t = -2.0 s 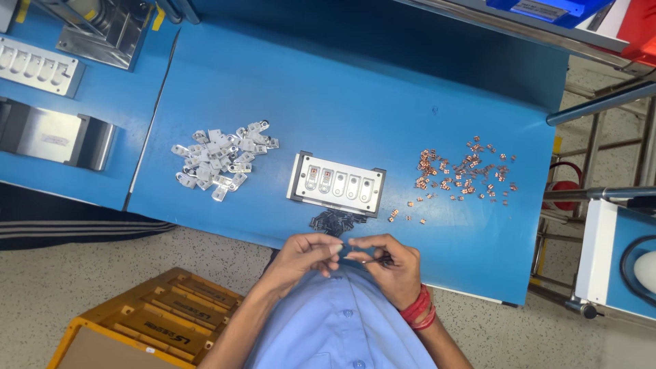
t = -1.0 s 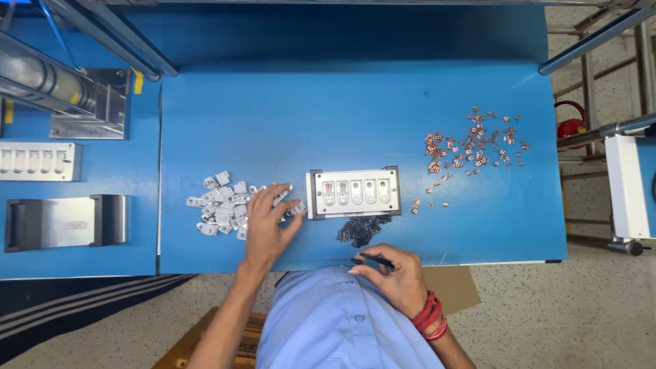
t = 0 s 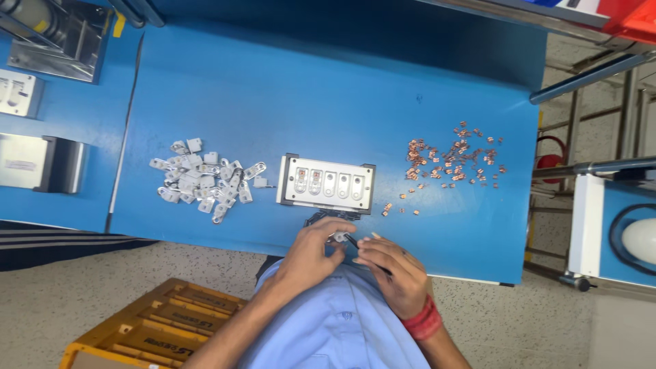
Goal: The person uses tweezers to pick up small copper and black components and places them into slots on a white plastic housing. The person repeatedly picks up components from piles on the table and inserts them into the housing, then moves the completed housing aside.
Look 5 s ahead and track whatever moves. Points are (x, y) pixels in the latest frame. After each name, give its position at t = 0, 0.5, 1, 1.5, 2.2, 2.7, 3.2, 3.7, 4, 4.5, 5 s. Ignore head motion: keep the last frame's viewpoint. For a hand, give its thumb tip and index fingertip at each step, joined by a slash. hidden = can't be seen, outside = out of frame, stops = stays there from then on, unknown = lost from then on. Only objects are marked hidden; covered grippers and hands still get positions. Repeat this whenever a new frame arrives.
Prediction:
black tweezers: (367, 255) (383, 258) (397, 220) (374, 257) (331, 250) (345, 249) (368, 240) (373, 275) (345, 260) (338, 264) (354, 258)
small white plastic housing: (337, 238) (328, 185) stops
small white plastic housing: (261, 182) (261, 182) (261, 182) (261, 182) (271, 201) (278, 215) (342, 242) (331, 242) (324, 240) (316, 241) (324, 246)
left hand: (342, 247)/(354, 227) (325, 195)/(323, 175) (306, 239)/(310, 223) (337, 247)/(341, 238) (269, 205)/(274, 193) (285, 240)/(283, 209) (336, 249)/(349, 229) (338, 246)/(345, 230) (324, 246)/(335, 230) (317, 245)/(326, 231) (334, 252)/(333, 236)
right hand: (360, 260)/(364, 251) (379, 257)/(386, 248) (380, 219)/(391, 215) (353, 259)/(354, 243) (309, 257)/(317, 241) (321, 255)/(327, 246) (339, 248)/(351, 246) (365, 273)/(366, 265) (342, 271)/(343, 260) (335, 272)/(336, 262) (356, 265)/(357, 257)

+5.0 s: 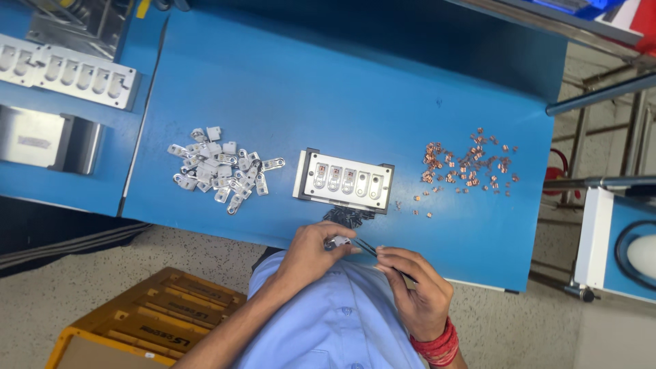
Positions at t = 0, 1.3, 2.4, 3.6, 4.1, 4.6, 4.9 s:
black tweezers: (379, 257) (398, 263) (403, 250) (316, 224) (361, 238) (381, 242) (380, 246)
small white plastic housing: (338, 242) (358, 186) stops
small white plastic housing: (273, 164) (273, 164) (273, 164) (273, 164) (296, 183) (350, 236) (338, 243)
left hand: (354, 250)/(353, 234) (346, 211)/(347, 194) (338, 221)/(336, 210) (302, 213)/(311, 215) (288, 190)/(287, 175) (350, 235)/(359, 222) (358, 251)/(359, 234)
right hand: (380, 265)/(384, 257) (393, 261)/(394, 252) (384, 250)/(388, 239) (309, 222)/(307, 207) (340, 239)/(345, 227) (358, 249)/(363, 240) (368, 250)/(367, 242)

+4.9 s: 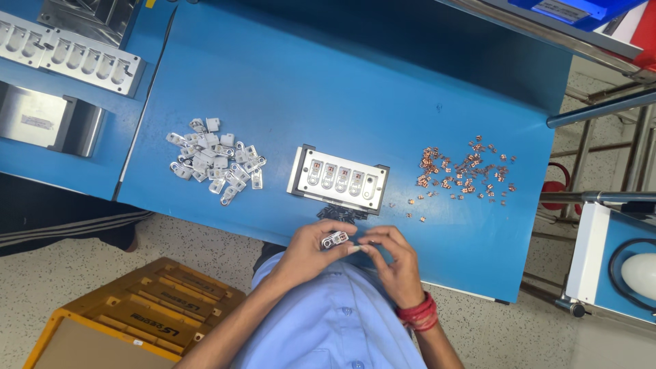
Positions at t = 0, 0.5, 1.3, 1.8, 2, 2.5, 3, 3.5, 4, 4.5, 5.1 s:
black tweezers: (375, 244) (353, 249) (390, 195) (376, 241) (378, 226) (376, 224) (375, 222) (388, 202) (390, 226) (400, 240) (403, 219)
white five-slot fixture plate: (341, 179) (341, 179) (341, 179) (322, 173) (239, 157) outside (16, 109) stops
white five-slot fixture plate: (91, 62) (91, 62) (91, 62) (91, 62) (91, 62) (91, 62) (80, 59) (103, 66) (314, 172) (340, 177) (342, 179)
small white plastic housing: (342, 179) (342, 179) (342, 179) (323, 173) (224, 151) outside hidden hidden hidden hidden hidden
small white plastic housing: (356, 182) (356, 182) (356, 182) (337, 176) (240, 155) outside hidden hidden hidden hidden hidden
small white plastic housing: (334, 240) (329, 232) (372, 188) (350, 177) (261, 157) (53, 110) hidden hidden hidden hidden hidden
left hand: (353, 247)/(355, 231) (331, 242)/(342, 222) (317, 215)/(328, 204) (311, 182)/(307, 176) (214, 163)/(218, 153) outside (67, 69)/(75, 23) (131, 89)/(150, 48) (296, 195)/(336, 144) (355, 208)/(390, 163) (367, 225)/(363, 219)
right hand: (363, 247)/(363, 239) (347, 249)/(347, 242) (373, 196)/(386, 180) (366, 240)/(373, 227) (367, 223)/(372, 216) unknown

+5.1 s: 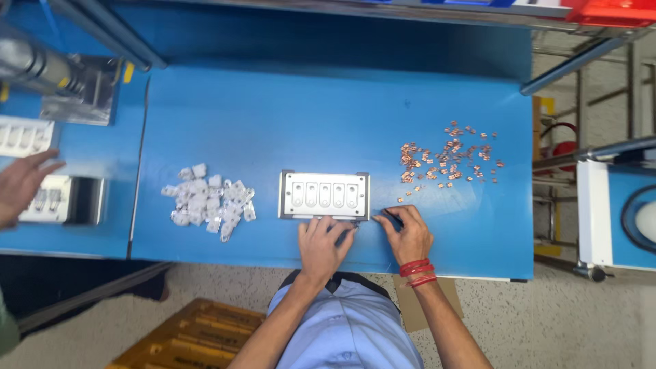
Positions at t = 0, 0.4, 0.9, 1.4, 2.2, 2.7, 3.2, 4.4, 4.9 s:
black tweezers: (393, 219) (381, 236) (322, 265) (308, 274) (285, 265) (327, 269) (304, 272) (367, 203) (368, 200)
small white plastic housing: hidden hidden hidden (225, 208) (270, 258) (269, 255) (283, 254) (295, 188) (297, 181)
left hand: (355, 232)/(350, 227) (331, 234)/(336, 229) (311, 238)/(320, 241) (235, 218)/(239, 203) (273, 263)/(278, 241) (276, 256)/(283, 242) (282, 262)/(293, 244) (295, 212)/(273, 167) (296, 204)/(280, 159)
right hand: (377, 217)/(388, 213) (369, 227)/(377, 222) (320, 253)/(319, 236) (292, 275)/(301, 264) (268, 264)/(279, 257) (313, 265)/(313, 257) (294, 268)/(292, 261) (345, 219)/(364, 181) (346, 215)/(369, 179)

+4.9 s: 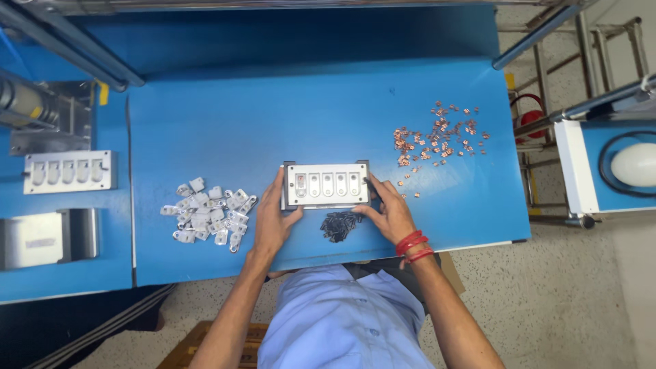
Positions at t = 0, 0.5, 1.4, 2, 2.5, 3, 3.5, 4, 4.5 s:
black tweezers: (373, 192) (391, 203) (418, 203) (358, 239) (338, 257) (350, 255) (354, 234) (367, 254) (366, 241)
small white plastic housing: hidden hidden hidden hidden (229, 238) (246, 225) (332, 236) (330, 237) (314, 203)
left hand: (303, 207)/(281, 165) (321, 228)/(299, 202) (341, 235)/(347, 223) (337, 240)/(343, 224) (322, 264)/(321, 235) (254, 225)/(242, 221) (330, 244)/(330, 225) (338, 241)/(341, 225) (317, 214)/(316, 197)
right hand: (355, 210)/(370, 172) (373, 215)/(383, 185) (405, 204)/(413, 197) (349, 242)/(350, 229) (327, 266)/(322, 253) (339, 264)/(340, 251) (336, 240)/(342, 236) (371, 261)/(370, 254) (364, 248)/(365, 239)

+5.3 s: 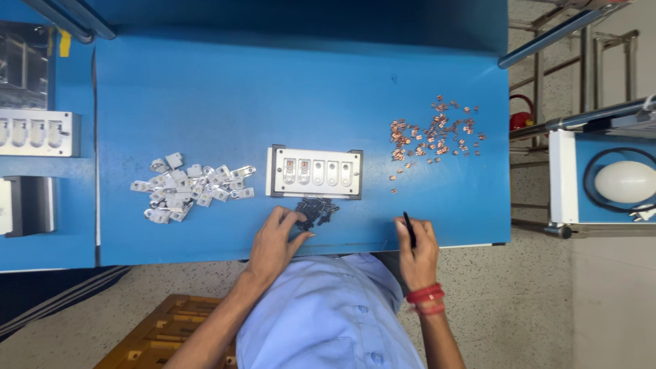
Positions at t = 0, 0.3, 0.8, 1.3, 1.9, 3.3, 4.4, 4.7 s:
black tweezers: (409, 230) (405, 199) (351, 238) (339, 238) (352, 238) (383, 234) (358, 232) (344, 238)
small white plastic housing: (243, 193) (243, 193) (243, 193) (243, 193) (295, 220) (313, 169) stops
left hand: (310, 236)/(302, 219) (308, 230)/(304, 218) (310, 226)/(316, 216) (316, 241)/(320, 216) (303, 225)/(298, 213) (314, 177)/(310, 154) (321, 228)/(326, 223) (315, 225)/(325, 223)
right hand: (399, 223)/(399, 219) (388, 197)/(398, 188) (331, 243)/(331, 233) (323, 241)/(320, 226) (327, 249)/(331, 241) (382, 238)/(385, 228) (333, 237)/(337, 223) (324, 239)/(331, 228)

